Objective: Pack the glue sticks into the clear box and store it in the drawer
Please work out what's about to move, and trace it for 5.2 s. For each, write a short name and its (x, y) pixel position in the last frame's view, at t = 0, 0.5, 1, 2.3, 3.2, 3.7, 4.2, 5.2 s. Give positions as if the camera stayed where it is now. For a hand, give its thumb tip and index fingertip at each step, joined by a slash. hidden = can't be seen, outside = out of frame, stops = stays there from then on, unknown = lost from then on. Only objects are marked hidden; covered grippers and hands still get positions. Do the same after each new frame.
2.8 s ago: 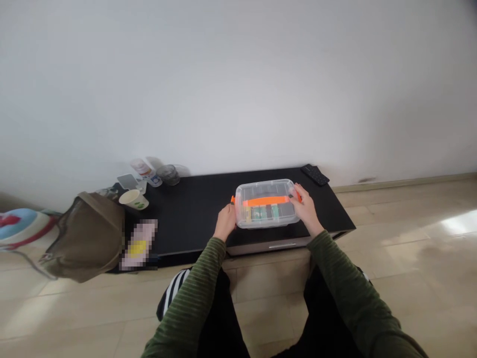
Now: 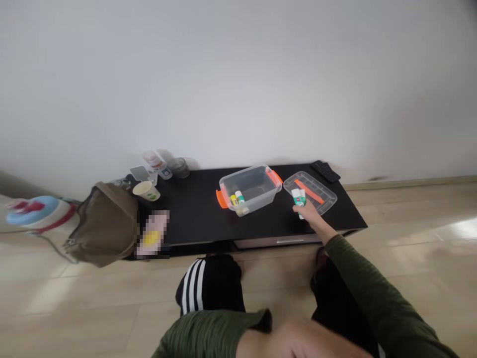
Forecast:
yellow glue stick: (236, 204) (236, 204) (236, 204) (236, 204) (236, 204) (236, 203) (253, 179) (309, 204)
green and white glue stick: (241, 202) (241, 202) (241, 202) (241, 202) (241, 202) (250, 189) (260, 173) (307, 198)
green and white glue stick: (301, 198) (310, 194) (303, 201) (296, 200) stops
green and white glue stick: (297, 199) (306, 196) (298, 204) (292, 203) (289, 204) stops
right hand: (294, 209)/(298, 207) (301, 205)/(305, 203) (295, 215)/(300, 206) (292, 209)/(299, 202) (256, 191)/(253, 186) (237, 209)/(241, 206) (252, 190)/(255, 174) (304, 210)/(309, 200)

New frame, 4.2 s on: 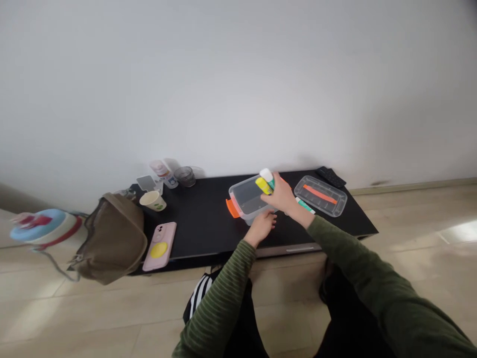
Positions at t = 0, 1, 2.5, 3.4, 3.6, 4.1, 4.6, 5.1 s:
yellow glue stick: (264, 186) (318, 210) hidden (307, 213) (307, 213) (307, 213) (307, 212) (312, 214)
green and white glue stick: (270, 180) (319, 203) hidden (322, 202) stops
right hand: (263, 197)/(265, 181) (314, 216)/(318, 206) (293, 213)/(295, 203) (320, 197)/(322, 222) (313, 198)/(314, 219) (307, 219)/(307, 218) (307, 218)/(309, 216) (307, 219)/(304, 215)

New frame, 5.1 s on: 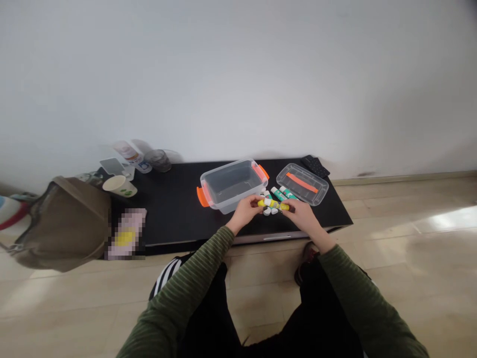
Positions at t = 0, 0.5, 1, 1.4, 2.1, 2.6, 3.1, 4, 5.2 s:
yellow glue stick: (282, 207) (283, 208) (280, 213) (293, 196) (289, 193) stops
green and white glue stick: (288, 194) (288, 194) (288, 194) (288, 194) (288, 194) (282, 196) (282, 193) (280, 204) (285, 197)
yellow glue stick cap: (262, 203) (263, 207) (266, 210) (285, 191) stops
white glue stick cap: (262, 198) (262, 198) (262, 198) (262, 198) (262, 198) (262, 198) (263, 200) (267, 198) (279, 192)
left hand: (266, 209)/(266, 201) (263, 213)/(267, 204) (264, 215)/(272, 209) (266, 212)/(270, 202) (267, 215)/(270, 211) (267, 214)/(270, 210) (266, 202)/(267, 199) (266, 195)/(267, 195) (260, 207)/(260, 199)
right hand: (282, 211)/(280, 206) (283, 210)/(278, 205) (283, 218)/(278, 212) (295, 204)/(294, 201) (292, 200)/(292, 202) (284, 201)/(285, 201) (284, 200)/(287, 199) (283, 210)/(281, 202) (286, 203)/(291, 202)

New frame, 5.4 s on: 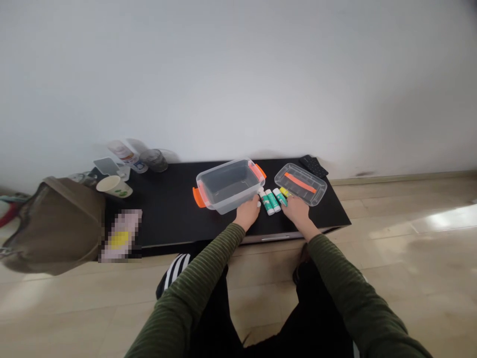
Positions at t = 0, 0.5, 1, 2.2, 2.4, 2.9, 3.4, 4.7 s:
white glue stick cap: hidden (256, 206) (256, 204) (263, 200) (263, 200) (264, 203) (269, 198) (270, 194)
left hand: (258, 207)/(258, 201) (258, 208)/(256, 204) (260, 203)/(257, 204) (262, 196)/(260, 199) (263, 196)/(261, 200) (266, 200)/(263, 202) (262, 199)/(263, 196) (260, 201)/(265, 196)
right hand: (283, 204)/(287, 202) (274, 203)/(275, 202) (274, 201)/(277, 202) (282, 207)/(276, 199) (282, 207)/(275, 199) (280, 213)/(275, 207) (276, 208)/(280, 207) (272, 210)/(277, 206)

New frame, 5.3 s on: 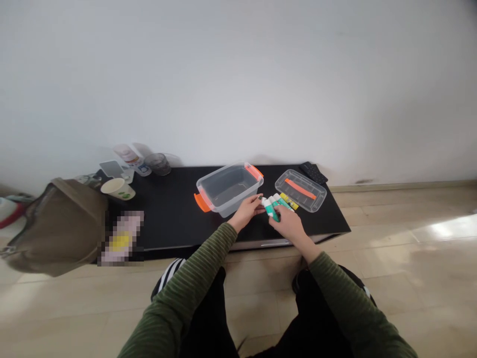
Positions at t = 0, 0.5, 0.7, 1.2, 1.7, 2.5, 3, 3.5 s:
green and white glue stick: (271, 211) (270, 213) (269, 212) (267, 214) (262, 210) (262, 203) (262, 205) (275, 194)
white glue stick cap: (264, 201) (262, 206) (261, 206) (262, 208) (257, 204) (262, 199) (261, 200) (282, 182)
left hand: (262, 198)/(265, 195) (262, 204)/(263, 197) (262, 204)/(262, 197) (264, 206)/(264, 200) (262, 210)/(259, 200) (259, 210)/(258, 203) (238, 192)/(252, 201) (239, 212)/(249, 217)
right hand: (272, 218)/(271, 212) (273, 218)/(269, 208) (271, 216)/(267, 207) (271, 221)/(266, 212) (266, 217)/(265, 213) (264, 211)/(267, 205) (264, 213)/(268, 210) (279, 201)/(281, 197)

